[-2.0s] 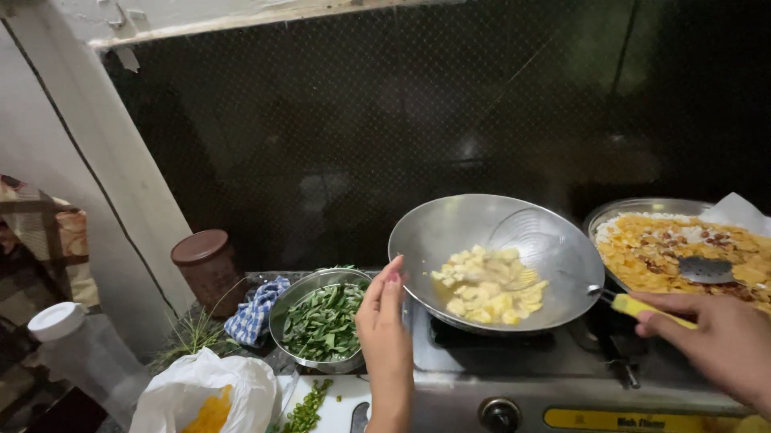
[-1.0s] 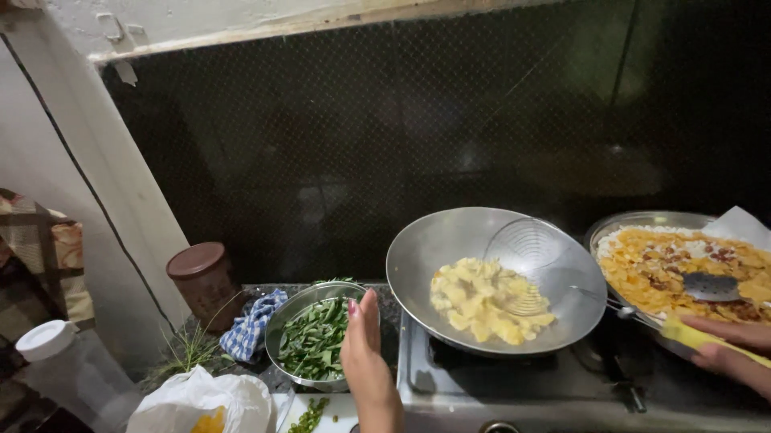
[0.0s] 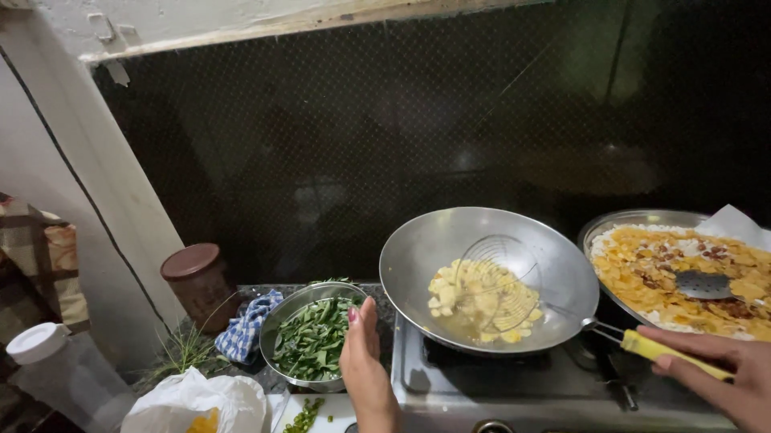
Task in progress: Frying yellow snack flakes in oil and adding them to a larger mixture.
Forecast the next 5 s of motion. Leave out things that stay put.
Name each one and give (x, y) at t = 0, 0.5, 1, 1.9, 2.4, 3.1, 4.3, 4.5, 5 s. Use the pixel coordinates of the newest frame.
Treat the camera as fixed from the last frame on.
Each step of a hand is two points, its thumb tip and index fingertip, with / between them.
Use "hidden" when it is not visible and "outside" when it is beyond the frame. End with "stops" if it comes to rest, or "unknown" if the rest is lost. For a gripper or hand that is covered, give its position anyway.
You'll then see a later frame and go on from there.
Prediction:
wire skimmer with yellow handle: (585, 322) (593, 299) (552, 302) (553, 310) (576, 297) (579, 315) (594, 302) (572, 307) (576, 314)
batch of yellow snack flakes: (483, 301) (482, 300) (477, 304) (480, 303) (490, 301) (476, 305) (483, 302) (466, 305) (484, 297)
left hand: (347, 314)/(368, 300) (344, 323)/(366, 304) stops
right hand: (655, 357)/(644, 334) (658, 337)/(649, 314) (604, 343)/(600, 329) (615, 343)/(606, 326) (633, 337)/(627, 315) (652, 352)/(640, 328) (658, 339)/(650, 318) (652, 348)/(635, 320) (648, 355)/(633, 330)

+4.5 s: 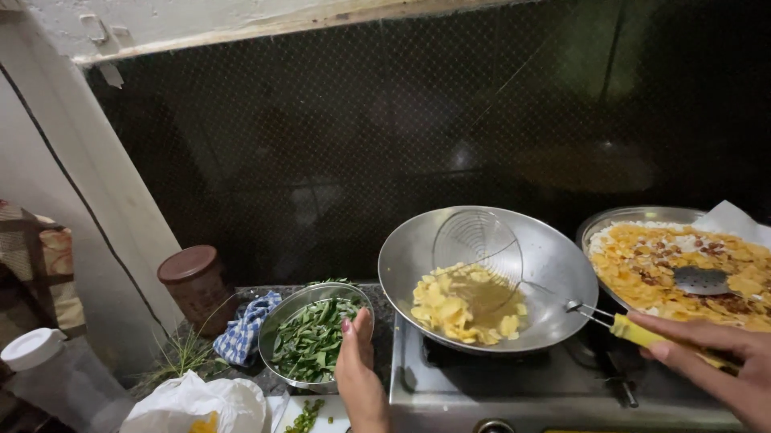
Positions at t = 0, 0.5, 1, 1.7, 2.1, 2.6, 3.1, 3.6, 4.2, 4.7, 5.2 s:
wire skimmer with yellow handle: (571, 306) (574, 312) (601, 273) (554, 312) (583, 277) (546, 308) (597, 269) (558, 296) (608, 298) (564, 303) (573, 310)
batch of yellow snack flakes: (465, 304) (483, 296) (479, 296) (470, 302) (482, 297) (475, 300) (484, 293) (477, 305) (478, 305) (464, 307) (478, 304)
right hand: (650, 345)/(634, 317) (646, 352)/(632, 328) (668, 320)/(663, 296) (631, 350)/(625, 332) (631, 326)/(628, 303) (616, 348)/(605, 333) (656, 315)/(646, 287) (615, 344)/(604, 322) (679, 328)/(662, 302) (651, 345)/(628, 314) (640, 345)/(628, 321)

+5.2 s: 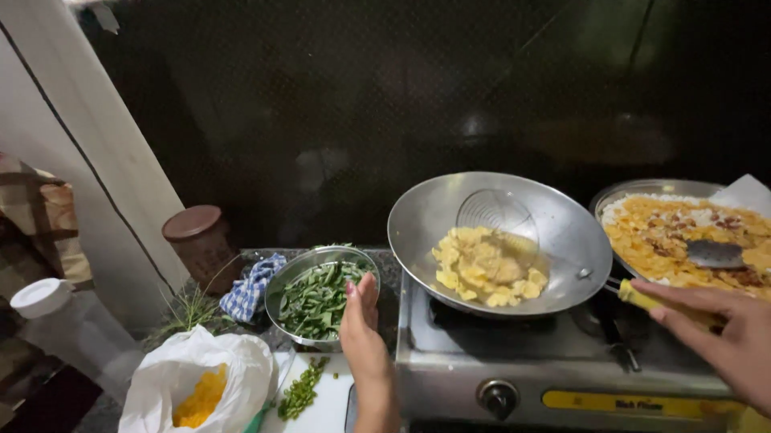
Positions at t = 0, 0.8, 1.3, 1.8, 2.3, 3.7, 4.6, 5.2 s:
wire skimmer with yellow handle: (583, 274) (563, 274) (571, 292) (598, 259) (591, 286) (562, 270) (605, 273) (584, 268)
batch of yellow snack flakes: (487, 267) (470, 273) (485, 268) (492, 263) (493, 266) (483, 267) (492, 265) (491, 263)
right hand: (649, 307)/(639, 285) (627, 321)/(620, 302) (645, 341)/(629, 314) (660, 309)/(652, 279) (651, 322)/(642, 302) (623, 288)/(617, 269) (670, 319)/(657, 284) (660, 321)/(650, 282)

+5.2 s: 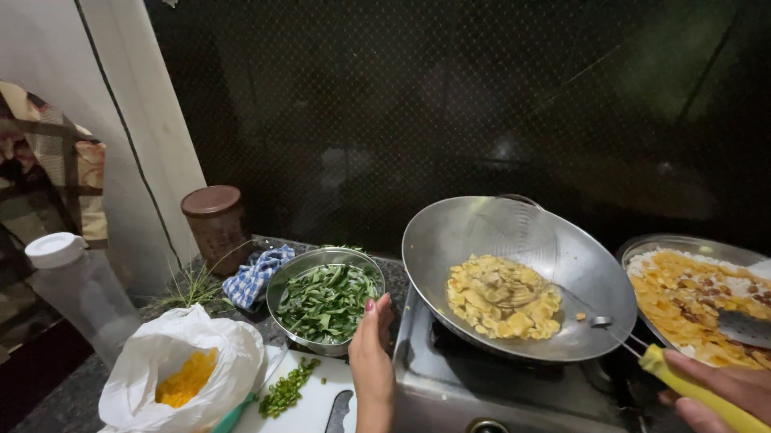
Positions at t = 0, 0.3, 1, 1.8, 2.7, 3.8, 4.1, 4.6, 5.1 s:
wire skimmer with yellow handle: (600, 322) (559, 334) (652, 322) (612, 336) (636, 335) (634, 304) (652, 302) (577, 344) (571, 342)
batch of yellow snack flakes: (502, 298) (496, 297) (510, 296) (488, 299) (487, 298) (526, 275) (514, 286) (471, 301) (462, 297)
left hand: (366, 308)/(386, 297) (365, 306)/(385, 297) (364, 308)/(386, 299) (357, 310)/(384, 302) (354, 309)/(380, 300) (347, 312)/(373, 306) stops
right hand: (676, 394)/(670, 351) (636, 408)/(623, 364) (730, 397)/(717, 352) (675, 401)/(669, 363) (683, 394)/(687, 357) (673, 359)/(683, 328) (689, 372)/(690, 334) (652, 393)/(640, 368) (657, 384)/(636, 369)

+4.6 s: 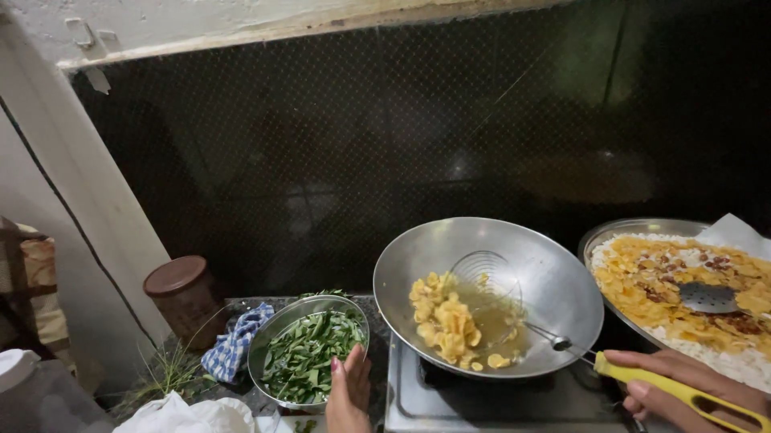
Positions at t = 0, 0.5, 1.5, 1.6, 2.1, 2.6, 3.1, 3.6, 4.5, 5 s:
wire skimmer with yellow handle: (560, 344) (555, 343) (577, 326) (594, 321) (588, 328) (537, 350) (532, 356) (530, 348) (589, 315) (543, 351)
batch of yellow snack flakes: (454, 321) (446, 319) (469, 305) (476, 305) (479, 315) (427, 320) (422, 319) (419, 313) (509, 284) (436, 317)
left hand: (331, 363)/(357, 348) (333, 360)/(357, 345) (336, 359)/(360, 348) (336, 360)/(360, 348) (335, 363)/(360, 352) (351, 357)/(360, 345) (378, 334)/(371, 332) (377, 330)/(375, 326) (371, 350)/(370, 346) (374, 349)/(372, 344)
right hand: (636, 380)/(621, 356) (639, 369)/(620, 357) (669, 350)/(652, 343) (681, 347)/(670, 337) (641, 367)/(635, 339) (609, 380)/(602, 367) (610, 386)/(596, 371) (604, 371)/(589, 367) (638, 351)/(633, 325) (617, 384)/(605, 365)

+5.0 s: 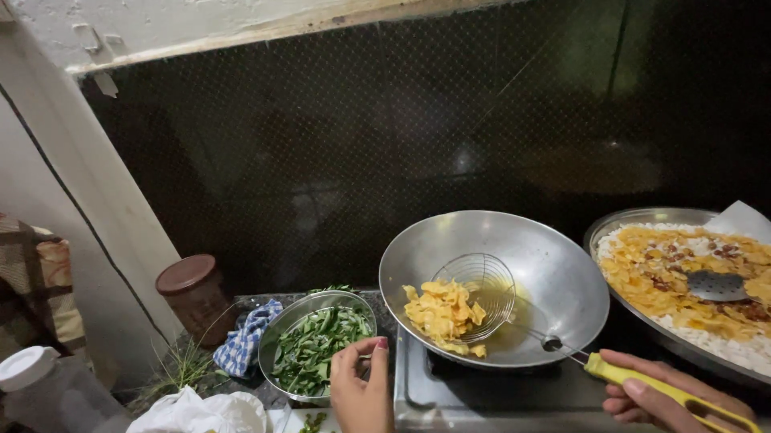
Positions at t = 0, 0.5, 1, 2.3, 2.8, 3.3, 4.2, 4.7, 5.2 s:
wire skimmer with yellow handle: (552, 344) (547, 350) (526, 344) (541, 353) (544, 353) (542, 350) (582, 316) (561, 311) (555, 309)
batch of yellow snack flakes: (443, 313) (432, 314) (419, 305) (427, 315) (430, 315) (424, 312) (464, 259) (454, 242) (471, 254)
left hand: (382, 344)/(380, 339) (384, 338)/(379, 332) (379, 336)/(380, 328) (393, 311)/(395, 306) (378, 321)/(375, 319) (391, 318)/(373, 317) (434, 313)/(454, 315) (594, 376)/(586, 372) (601, 340)/(621, 355)
right hand: (627, 375)/(615, 357) (630, 382)/(610, 366) (604, 369)/(588, 358) (632, 380)/(610, 370) (629, 384)/(609, 368) (636, 380)/(610, 367) (681, 362)/(656, 345) (651, 371)/(628, 346) (626, 368)/(608, 333)

